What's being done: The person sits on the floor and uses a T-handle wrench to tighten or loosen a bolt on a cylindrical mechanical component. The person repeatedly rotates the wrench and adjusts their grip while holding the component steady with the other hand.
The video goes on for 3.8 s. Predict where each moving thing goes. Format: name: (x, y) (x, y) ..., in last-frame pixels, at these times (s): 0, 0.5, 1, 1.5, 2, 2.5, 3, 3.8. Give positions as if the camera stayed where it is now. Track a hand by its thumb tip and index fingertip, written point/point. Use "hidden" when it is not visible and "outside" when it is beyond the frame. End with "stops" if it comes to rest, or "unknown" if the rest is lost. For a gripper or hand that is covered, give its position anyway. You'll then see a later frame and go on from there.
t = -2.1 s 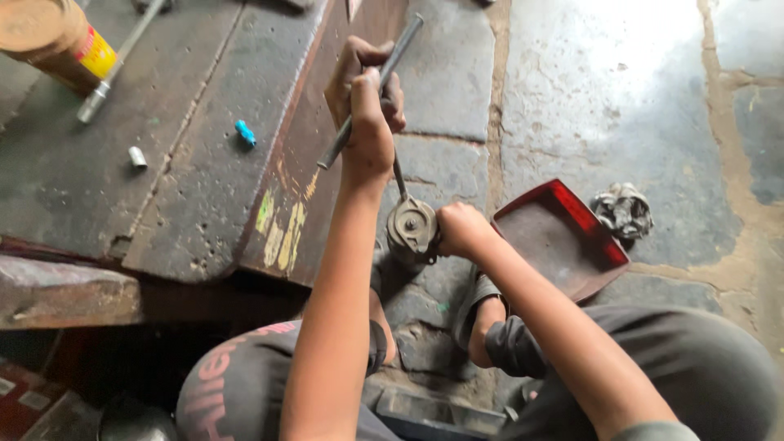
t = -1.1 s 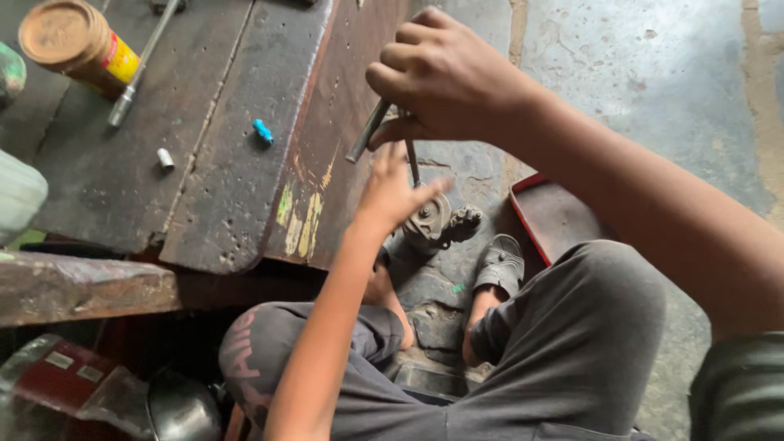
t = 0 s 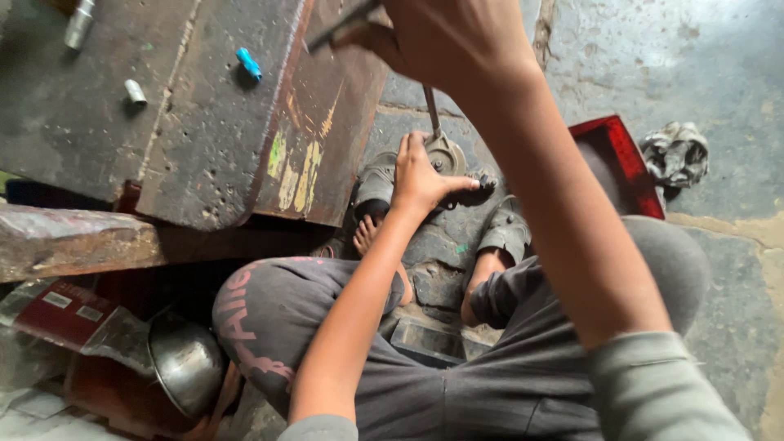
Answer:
dark steel T-handle wrench: hidden hidden (365, 10) (465, 62) (469, 42) (478, 30) (484, 21) (437, 78)
cylindrical metal motor component: (446, 165) (447, 163) (455, 163) (459, 170) (459, 167) (455, 167) (449, 172) (435, 178)
left hand: (475, 182)/(427, 138) (474, 183)/(429, 137) (466, 134)/(430, 127) (477, 156)/(437, 136) (475, 145)/(436, 126) (478, 122)/(445, 123) (464, 111)/(400, 86) (482, 68)/(458, 34)

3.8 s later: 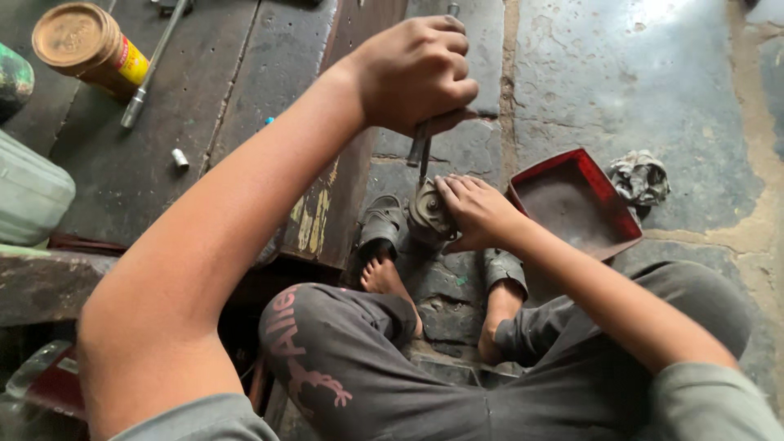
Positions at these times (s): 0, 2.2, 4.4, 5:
dark steel T-handle wrench: (426, 129) (419, 124) (386, 125) (402, 126)
cylindrical metal motor component: (431, 214) (422, 208) (442, 198) (434, 201)
left hand: (462, 118)/(440, 94) (457, 63)/(422, 62) (426, 105)/(429, 48) (433, 116)/(402, 100)
right hand: (445, 247)/(440, 173) (408, 233)/(431, 174) outside (438, 230)/(425, 168)

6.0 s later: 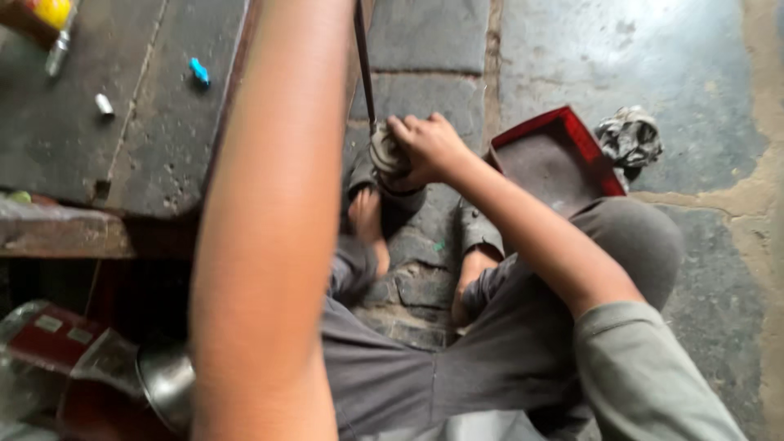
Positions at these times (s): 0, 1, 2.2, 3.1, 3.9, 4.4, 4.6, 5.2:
dark steel T-handle wrench: (364, 55) (321, 45) (352, 45) (370, 29) (357, 33) (336, 38) (338, 29) (362, 44)
cylindrical metal motor component: (392, 154) (395, 158) (389, 156) (396, 158) (398, 169) (400, 164) stops
left hand: (372, 37)/(356, 22) outside (359, 75)/outside outside outside/(386, 8) outside outside (368, 48)/outside
right hand: (401, 188)/(392, 119) (398, 188)/(391, 124) (391, 183)/(388, 121) (408, 185)/(403, 117) (426, 203)/(406, 132) (435, 189)/(398, 142) (436, 183)/(404, 141) (432, 182)/(405, 127)

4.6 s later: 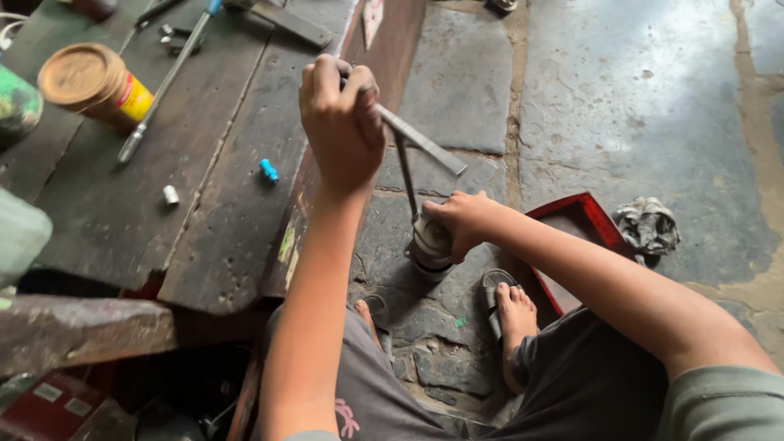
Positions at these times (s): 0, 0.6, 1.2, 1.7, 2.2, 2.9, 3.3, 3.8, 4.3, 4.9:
dark steel T-handle wrench: (399, 137) (419, 149) (416, 140) (416, 144) (424, 141) (430, 127) (462, 129) (410, 146) (405, 141) (425, 132)
left hand: (366, 83)/(368, 93) (429, 158)/(387, 93) (435, 125)/(386, 155) (400, 150)/(436, 90) (431, 79)/(436, 131) (417, 63)/(431, 86) (447, 126)/(473, 86) (402, 107)/(410, 83) (388, 102)/(371, 105) (446, 117)/(428, 76)
right hand: (462, 261)/(430, 216) (457, 258)/(432, 203) (459, 257)/(441, 204) (458, 255)/(438, 203) stops

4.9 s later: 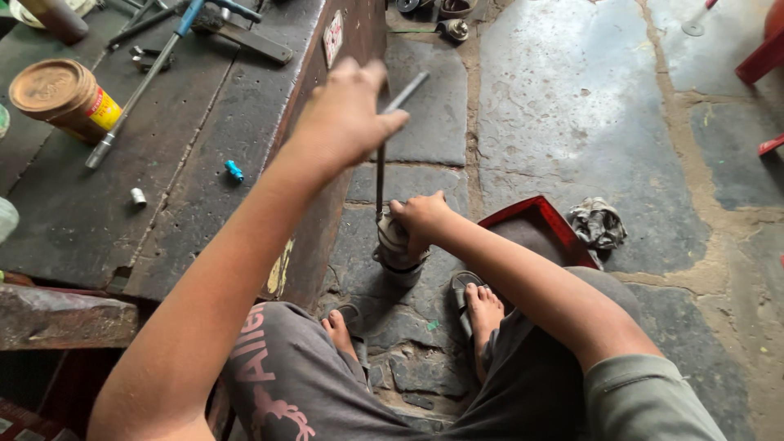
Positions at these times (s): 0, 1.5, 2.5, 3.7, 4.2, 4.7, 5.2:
dark steel T-handle wrench: (382, 137) (387, 153) (406, 138) (293, 200) (309, 178) (326, 155) (342, 132)
cylindrical metal motor component: (397, 245) (401, 237) (408, 235) (417, 232) (421, 230) (416, 229) (397, 237)
left hand: (400, 122)/(383, 88) (410, 168)/(390, 121) (429, 227)/(402, 207) (434, 232)/(398, 215) (435, 231)/(396, 208) (433, 227)/(383, 205) (433, 222)/(388, 207)
right hand: (420, 261)/(401, 212) (355, 114)/(382, 84) (317, 118)/(357, 128) (310, 202)/(275, 192) unknown

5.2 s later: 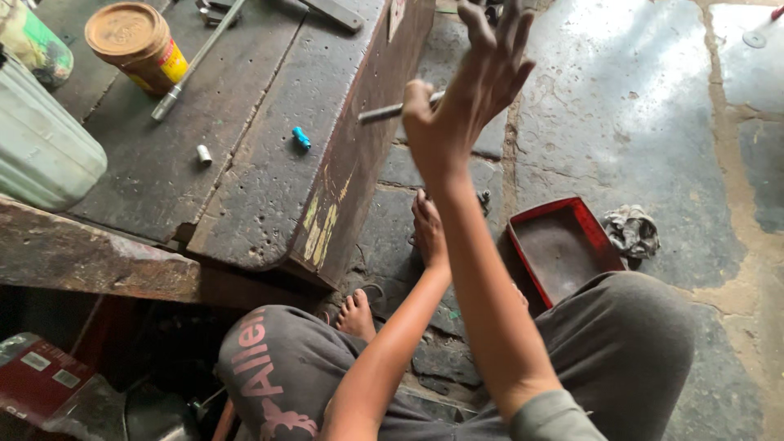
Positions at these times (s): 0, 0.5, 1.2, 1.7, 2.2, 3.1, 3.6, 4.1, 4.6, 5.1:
dark steel T-handle wrench: (407, 110) (438, 119) (451, 109) (451, 113) (447, 92) (422, 83) (401, 101) (362, 189) (401, 111) (424, 107)
cylindrical metal motor component: (429, 223) (453, 217) (448, 220) (450, 217) (443, 220) (449, 215) (440, 215) (435, 219) (437, 225) (452, 213)
left hand: (467, 212)/(423, 192) (475, 220)/(429, 191) (474, 219)/(419, 185) (475, 218)/(421, 185) (473, 220)/(425, 188) (471, 222)/(428, 197) (468, 217)/(408, 194) (470, 217)/(412, 194) (468, 219)/(414, 193) (454, 209)/(416, 189)
right hand: (430, 82)/(469, 14) (429, 99)/(541, 83) (450, 81)/(510, 29) (442, 83)/(440, 53) (444, 77)/(437, 35) (356, 157)/(376, 166) (352, 158)/(421, 70) (351, 195)/(299, 180) (372, 124)/(375, 42) (386, 100)/(398, 116)

